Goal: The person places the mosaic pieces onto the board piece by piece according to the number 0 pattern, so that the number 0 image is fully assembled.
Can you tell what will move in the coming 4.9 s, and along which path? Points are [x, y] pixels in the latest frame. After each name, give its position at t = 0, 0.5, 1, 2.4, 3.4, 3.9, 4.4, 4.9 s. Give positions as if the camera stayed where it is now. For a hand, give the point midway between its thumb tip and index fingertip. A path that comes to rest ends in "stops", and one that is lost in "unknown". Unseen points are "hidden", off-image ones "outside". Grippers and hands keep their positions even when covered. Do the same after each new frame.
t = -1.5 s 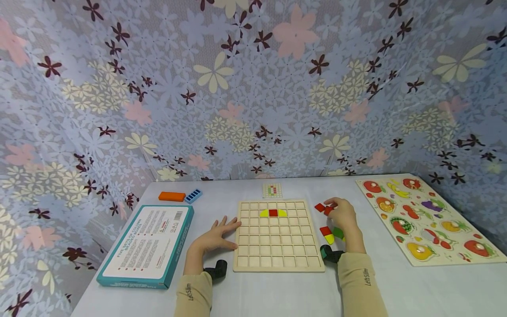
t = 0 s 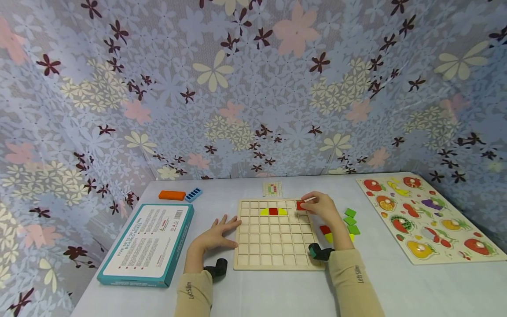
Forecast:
red square tile: [301, 206] [291, 212] [285, 217] stops
right hand: [307, 201] [297, 208] [294, 214] [296, 212] [319, 206] [320, 208] [324, 215] [325, 213]

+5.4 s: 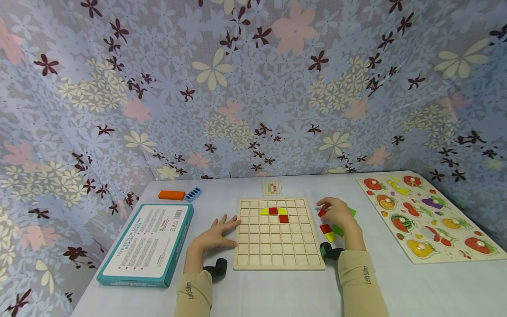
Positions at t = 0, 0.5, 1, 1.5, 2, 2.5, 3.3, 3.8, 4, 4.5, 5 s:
red square tile: [322, 212] [318, 208] [315, 206] [313, 207] [309, 211] [303, 213] [291, 220] [286, 224] stops
right hand: [325, 211] [324, 206] [321, 204] [319, 204] [314, 207] [308, 210] [298, 216] [294, 219] [293, 222] stops

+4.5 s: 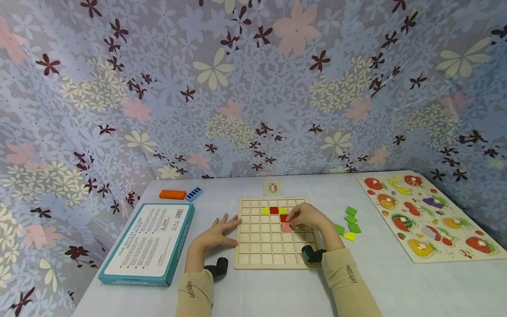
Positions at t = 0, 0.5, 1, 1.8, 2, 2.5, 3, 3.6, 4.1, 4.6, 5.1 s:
red square tile: [326, 228] [326, 228] [326, 228] [326, 228] [326, 228] [325, 227] [327, 224] [324, 218] [318, 218] [308, 223] [299, 226]
right hand: [294, 222] [294, 222] [299, 218] [321, 217] [326, 220] [330, 227] [330, 225] [328, 217] [323, 216] [313, 219] [303, 221]

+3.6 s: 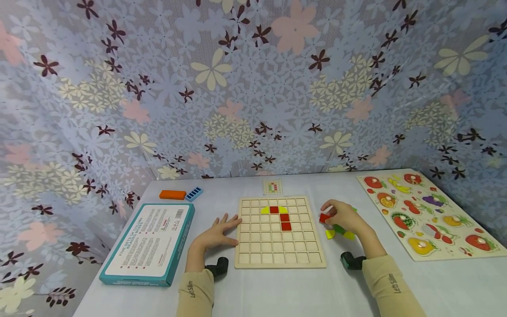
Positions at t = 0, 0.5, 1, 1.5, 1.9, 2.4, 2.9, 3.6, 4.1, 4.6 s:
red square tile: [324, 217] [318, 217] [308, 223] [299, 226] [293, 228] [288, 234] stops
right hand: [329, 216] [324, 216] [313, 219] [304, 221] [298, 225] [294, 229] [295, 231] [296, 233] [300, 227] [315, 225]

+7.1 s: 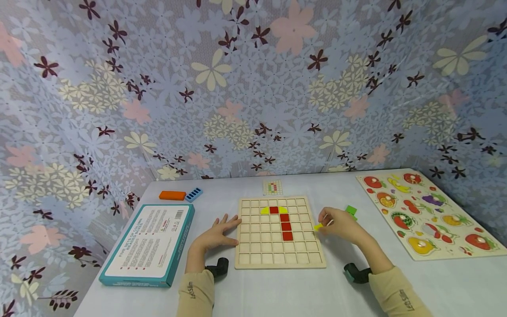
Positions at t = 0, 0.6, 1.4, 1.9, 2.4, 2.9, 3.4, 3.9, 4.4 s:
yellow quarter-circle tile: [318, 227] [307, 236] [291, 243] [288, 246] stops
right hand: [325, 226] [309, 229] [299, 240] [295, 242] [297, 240] [299, 239] [307, 236] [325, 229] [339, 224]

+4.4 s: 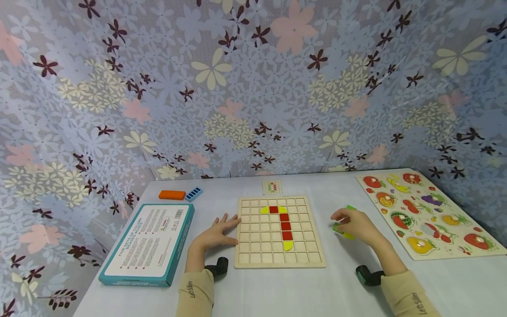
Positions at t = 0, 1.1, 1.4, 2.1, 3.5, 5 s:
green square tile: [337, 228] [336, 231] [337, 232] [329, 228] [301, 226] [278, 244]
right hand: [338, 224] [339, 230] [339, 230] [333, 224] [305, 223] [285, 239]

